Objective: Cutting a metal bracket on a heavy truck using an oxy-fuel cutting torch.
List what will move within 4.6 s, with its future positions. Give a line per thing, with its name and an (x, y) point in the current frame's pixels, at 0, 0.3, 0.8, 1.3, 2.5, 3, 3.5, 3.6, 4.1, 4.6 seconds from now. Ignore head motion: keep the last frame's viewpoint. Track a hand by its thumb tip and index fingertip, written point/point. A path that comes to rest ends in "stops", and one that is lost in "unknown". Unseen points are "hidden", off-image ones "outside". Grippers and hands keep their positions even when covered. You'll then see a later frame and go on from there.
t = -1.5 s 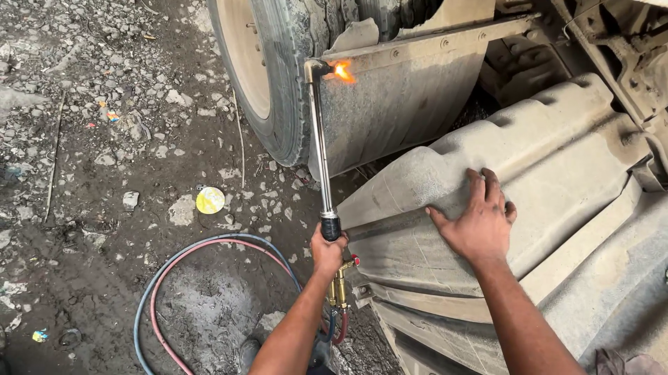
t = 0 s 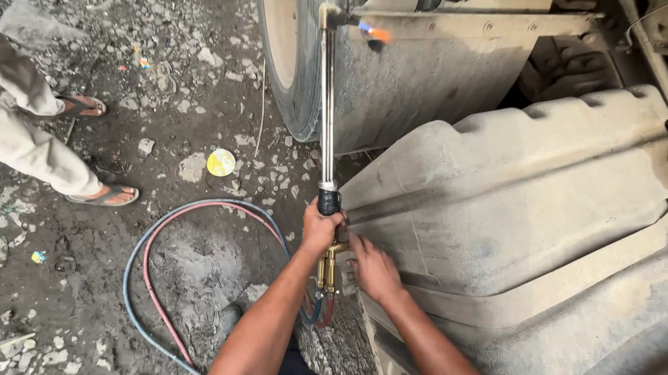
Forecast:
oxy-fuel cutting torch: (328, 172) (328, 172) (326, 172) (332, 163) (334, 149) stops
left hand: (342, 215)/(336, 204) (342, 219)/(337, 208) (343, 217)/(338, 206) (349, 213)/(343, 198) (350, 213)/(350, 208) (349, 213)/(349, 212) (349, 215)/(348, 209) stops
right hand: (350, 263)/(352, 232) (353, 257)/(351, 242) (351, 262)/(353, 227) (328, 193)/(347, 154) stops

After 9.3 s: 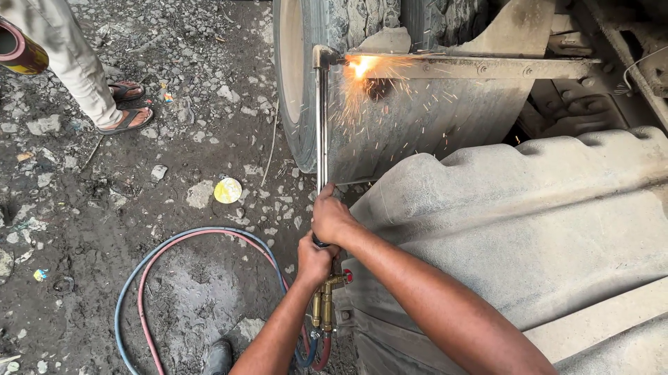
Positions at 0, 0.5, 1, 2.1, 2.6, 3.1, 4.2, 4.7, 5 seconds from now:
oxy-fuel cutting torch: (323, 180) (321, 180) (321, 180) (34, 334) (103, 264) (155, 213) (390, 125) (385, 112) (390, 116)
left hand: (336, 248)/(333, 239) (335, 249)/(331, 240) (334, 249)/(331, 240) (123, 367)/(121, 357) unknown
right hand: (315, 222)/(337, 182) (315, 223)/(336, 181) (315, 223)/(336, 182) (283, 228)/(296, 215) (270, 228)/(273, 218) (314, 216)/(315, 207) (365, 141)/(394, 112) (384, 134)/(385, 125) (393, 150)/(389, 132)

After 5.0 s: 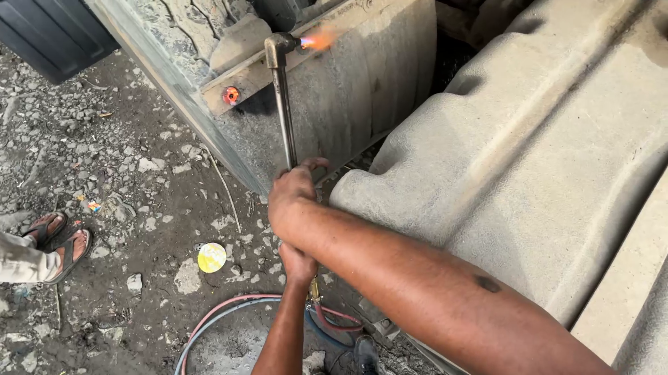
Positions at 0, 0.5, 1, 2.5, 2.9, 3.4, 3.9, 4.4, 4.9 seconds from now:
oxy-fuel cutting torch: (291, 159) (289, 160) (288, 166) (293, 174) (294, 170) (291, 171) (291, 167) stops
left hand: (316, 235)/(306, 229) (317, 237)/(304, 228) (320, 236)/(297, 217) (322, 231)/(300, 214) (322, 232)/(300, 217) (321, 230)/(300, 217) (313, 226)/(308, 229) stops
right hand: (308, 231)/(292, 199) (315, 242)/(295, 204) (297, 235)/(283, 180) (264, 230)/(263, 220) (262, 222)/(260, 213) (264, 226)/(268, 217) (266, 222)/(271, 213) (266, 222)/(268, 215) (266, 219)/(265, 211)

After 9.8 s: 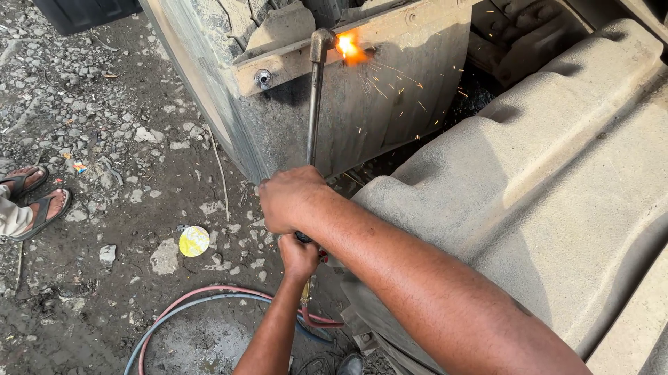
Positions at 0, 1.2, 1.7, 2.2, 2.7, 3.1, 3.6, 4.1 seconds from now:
right hand: (282, 218)/(277, 198) (281, 222)/(280, 203) (281, 224)/(280, 205) (281, 224)/(279, 202) (276, 231)/(277, 202) stops

